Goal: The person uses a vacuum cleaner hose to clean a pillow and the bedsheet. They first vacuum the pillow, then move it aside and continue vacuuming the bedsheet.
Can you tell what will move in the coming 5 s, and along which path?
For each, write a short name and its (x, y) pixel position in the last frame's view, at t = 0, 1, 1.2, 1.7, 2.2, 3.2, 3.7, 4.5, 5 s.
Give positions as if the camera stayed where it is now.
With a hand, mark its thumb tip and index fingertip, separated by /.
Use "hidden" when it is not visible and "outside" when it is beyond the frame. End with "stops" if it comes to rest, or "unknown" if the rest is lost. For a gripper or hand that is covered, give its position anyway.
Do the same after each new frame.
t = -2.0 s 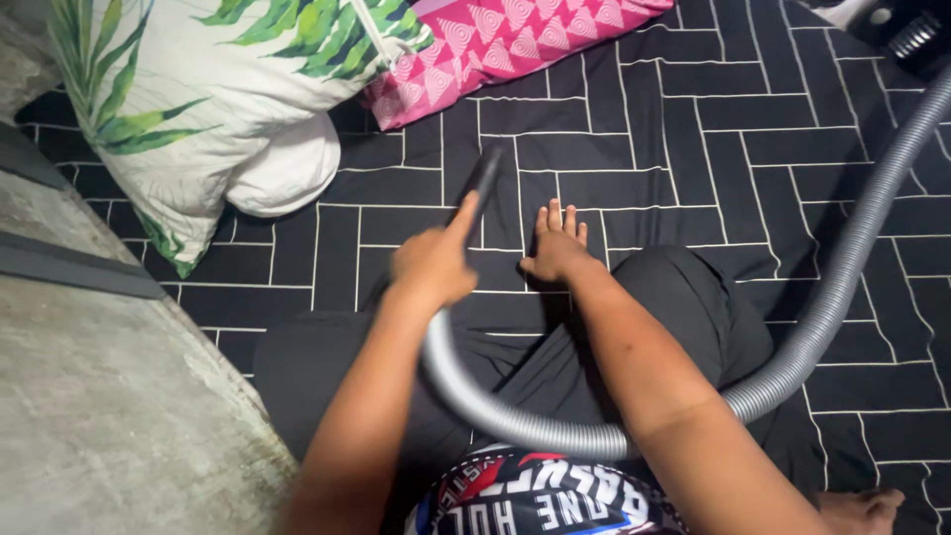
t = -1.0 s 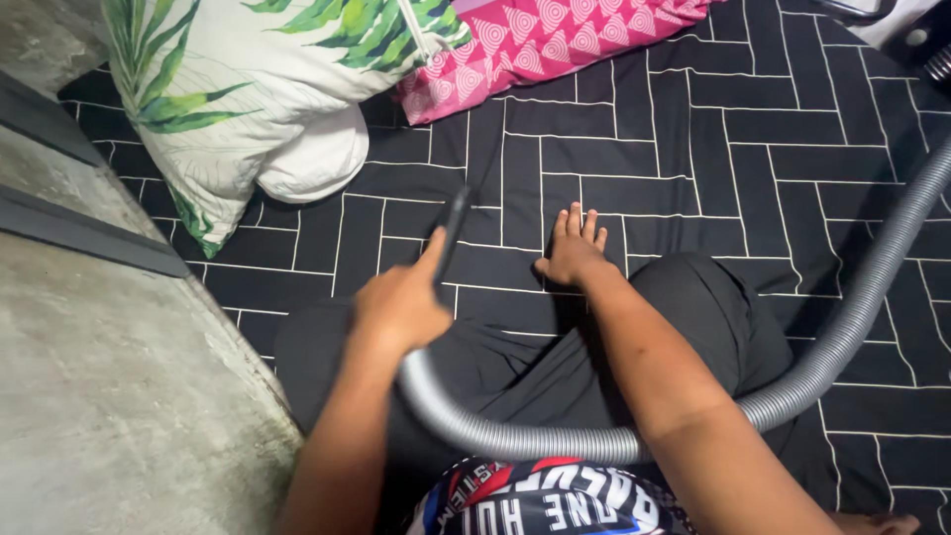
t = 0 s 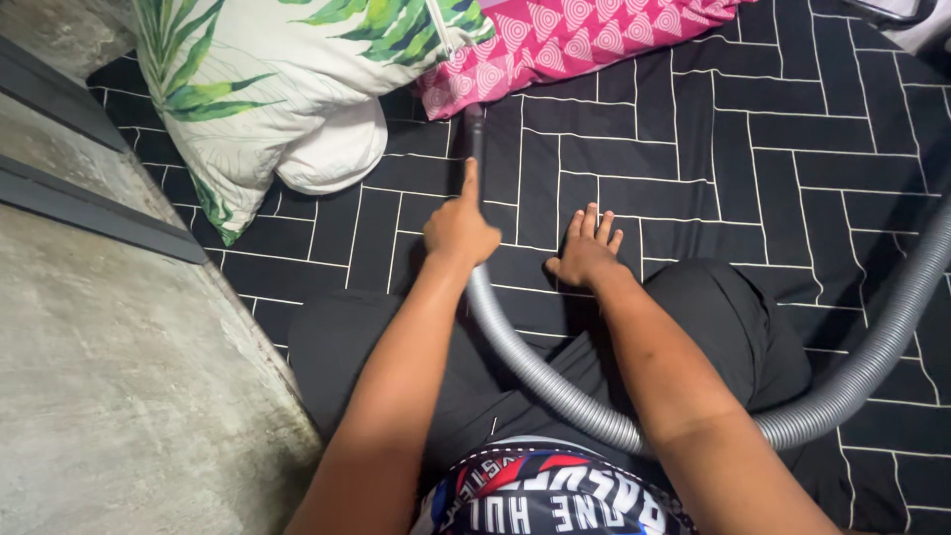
grey vacuum hose with black nozzle: (474, 146) (436, 218) (430, 199) (501, 199) (545, 265) (454, 197) (506, 259) (528, 269) (462, 172)
left hand: (486, 233)/(469, 154) (429, 310)/(421, 220) (440, 283)/(419, 198) (513, 305)/(510, 235) (458, 283)/(456, 241) (455, 292)/(464, 242) (452, 271)/(457, 241) (450, 267)/(462, 242) (460, 268)/(468, 244)
right hand: (550, 265)/(584, 211) (549, 263)/(580, 210) (546, 264)/(580, 211) (490, 236)/(524, 193) (558, 322)/(567, 255) (480, 246)/(465, 175) (529, 310)/(516, 232) (549, 318)/(536, 245) (479, 221)/(467, 152)

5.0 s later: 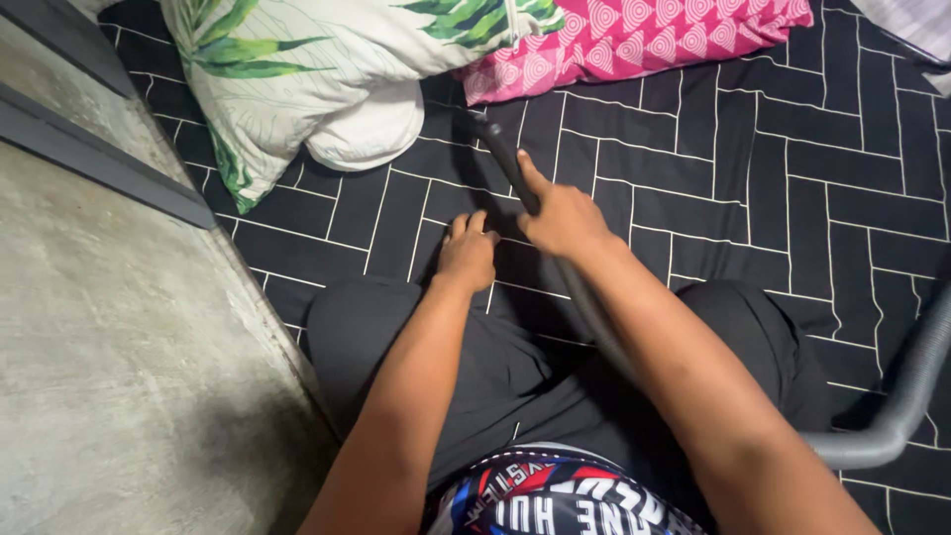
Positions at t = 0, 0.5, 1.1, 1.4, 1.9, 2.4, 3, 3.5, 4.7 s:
grey vacuum hose with black nozzle: (513, 168) (564, 164) (539, 156) (527, 160) (610, 150) (593, 141) (536, 184) (577, 183) (557, 233)
left hand: (484, 264)/(494, 240) (488, 277)/(509, 235) (489, 279)/(508, 235) (487, 277)/(508, 236) (485, 262)/(499, 235) (493, 259)/(500, 247) (495, 261)/(499, 248) (502, 264)/(501, 254) (488, 288)/(510, 256)
right hand: (524, 221)/(520, 148) (566, 226)/(571, 147) (541, 214)/(542, 135) (540, 214)/(541, 140) (598, 206)/(622, 132) (588, 203)/(608, 129) (558, 239)/(562, 179) (598, 235)/(610, 196) (596, 283)/(601, 244)

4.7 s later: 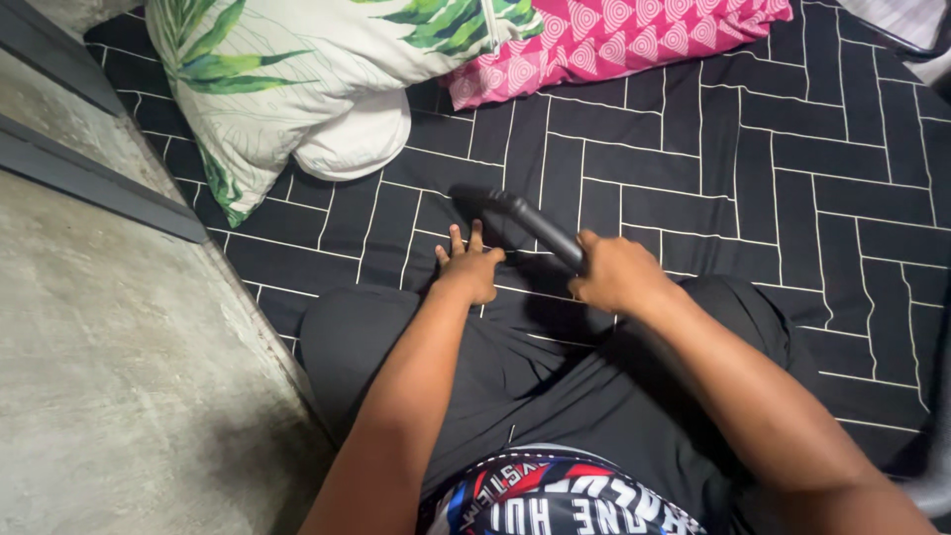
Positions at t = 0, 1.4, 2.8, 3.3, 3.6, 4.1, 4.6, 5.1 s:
grey vacuum hose with black nozzle: (547, 233) (602, 267) (605, 195) (612, 196) (605, 155) (616, 235) (566, 141) (552, 223)
left hand: (483, 291)/(504, 258) (491, 294)/(516, 247) (486, 290)/(522, 247) (487, 291)/(527, 255) (494, 291)/(529, 254) (491, 289)/(528, 254) (577, 248)/(546, 180) (539, 317)/(527, 228)
right hand: (587, 281)/(591, 242) (617, 315)/(640, 287) (601, 243)/(635, 227) (609, 241)/(640, 228) (601, 197)/(634, 186) (614, 278)/(650, 268) (553, 172)/(569, 181) (626, 265)/(614, 219)

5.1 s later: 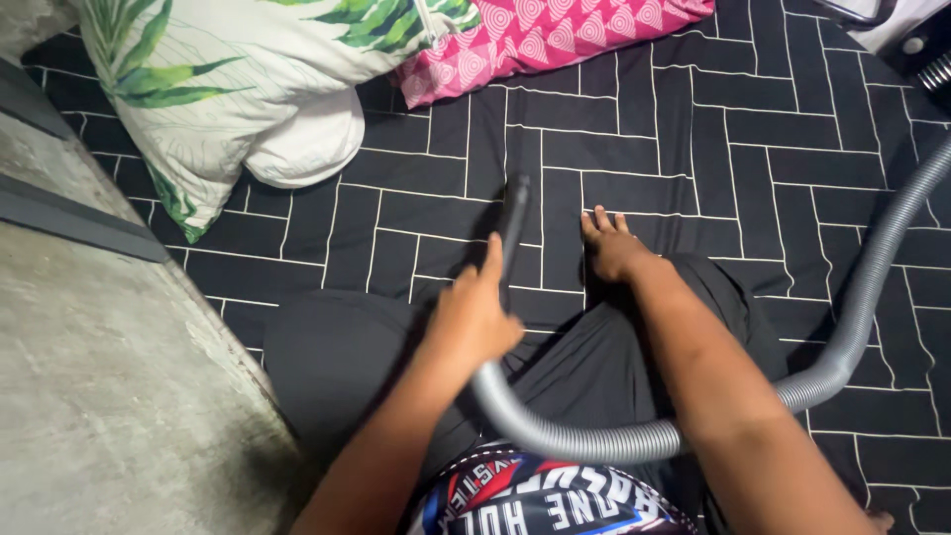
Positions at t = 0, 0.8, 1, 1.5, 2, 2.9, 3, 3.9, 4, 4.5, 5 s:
grey vacuum hose with black nozzle: (511, 223) (526, 242) (544, 210) (550, 205) (580, 160) (600, 157) (583, 185) (584, 221) (562, 260) (641, 187) (588, 251)
left hand: (507, 318)/(488, 230) (503, 336)/(500, 243) (528, 299)/(522, 216) (526, 293)/(526, 208) (566, 243)/(562, 165) (581, 243)/(581, 164) (555, 273)/(559, 189) (536, 300)/(560, 217) (511, 339)/(542, 253) (593, 257)/(620, 183) (540, 319)/(570, 240)
right hand: (598, 257)/(582, 212) (586, 266)/(580, 215) (588, 267)/(580, 216) (584, 270)/(579, 216) (587, 272)/(582, 218) (586, 265)/(585, 216) (587, 266)/(583, 217) (604, 255)/(623, 221) stops

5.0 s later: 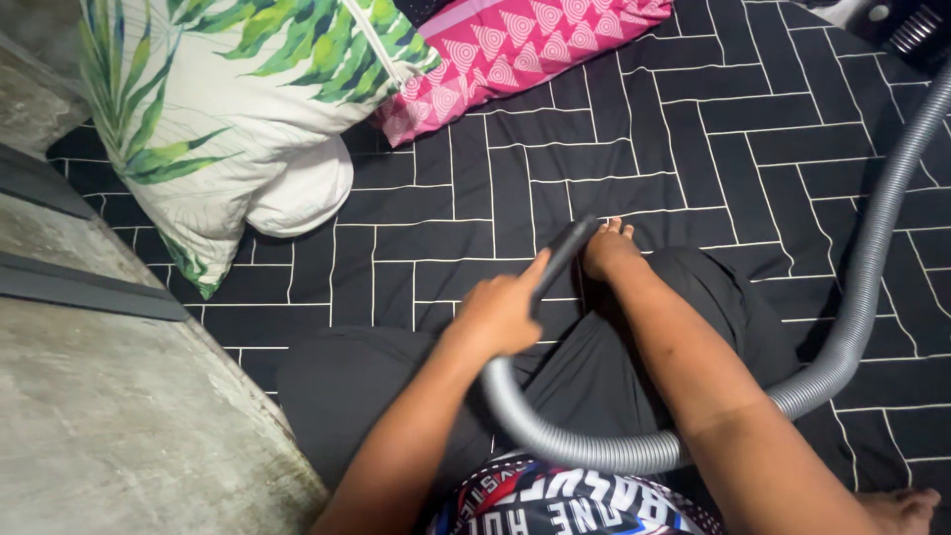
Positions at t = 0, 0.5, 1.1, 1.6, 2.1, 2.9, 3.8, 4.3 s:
grey vacuum hose with black nozzle: (562, 256) (560, 246) (585, 182) (536, 234) (540, 211) (530, 198) (506, 235) (538, 188)
left hand: (522, 328)/(543, 247) (515, 323)/(537, 242) (565, 265)/(568, 189) (518, 318)/(516, 237) (516, 301)/(520, 219) (520, 287)/(509, 208) (494, 330)/(481, 244) (566, 269)/(523, 197)
right hand: (594, 251)/(608, 219) (594, 251)/(609, 220) (589, 259)/(614, 222) (593, 253)/(613, 224) (593, 255)/(611, 222) (593, 255)/(612, 221) (579, 253)/(596, 218) (524, 230)/(556, 197)

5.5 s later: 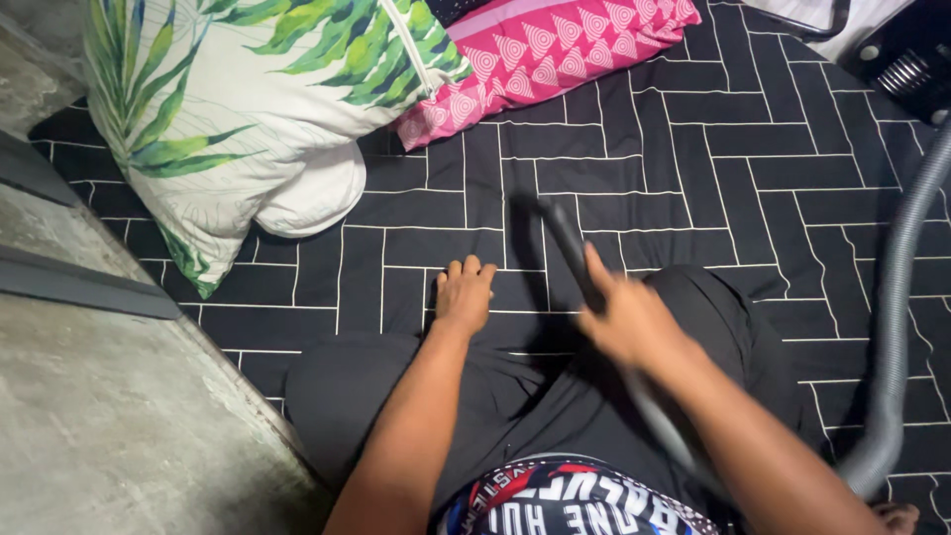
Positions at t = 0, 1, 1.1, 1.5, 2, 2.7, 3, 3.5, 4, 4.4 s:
grey vacuum hose with black nozzle: (574, 253) (600, 294) (589, 259) (575, 192) (553, 226) (540, 276) (499, 160) (526, 276) (485, 221) (488, 250)
left hand: (489, 294)/(492, 270) (493, 297)/(488, 255) (485, 297)/(485, 256) (470, 279)/(465, 269) (459, 270)/(462, 268) (462, 276)/(463, 273) (463, 279)/(465, 274) (469, 316)/(473, 264) (473, 309)/(461, 258) (477, 330)/(468, 271)
right hand: (580, 313)/(591, 240) (615, 357)/(619, 285) (597, 309)/(604, 245) (578, 243)/(588, 179) (564, 277)/(566, 210) (564, 333)/(553, 257) (511, 214)/(509, 144) (557, 336)/(539, 257) (509, 284)/(500, 203) (508, 302)/(499, 228)

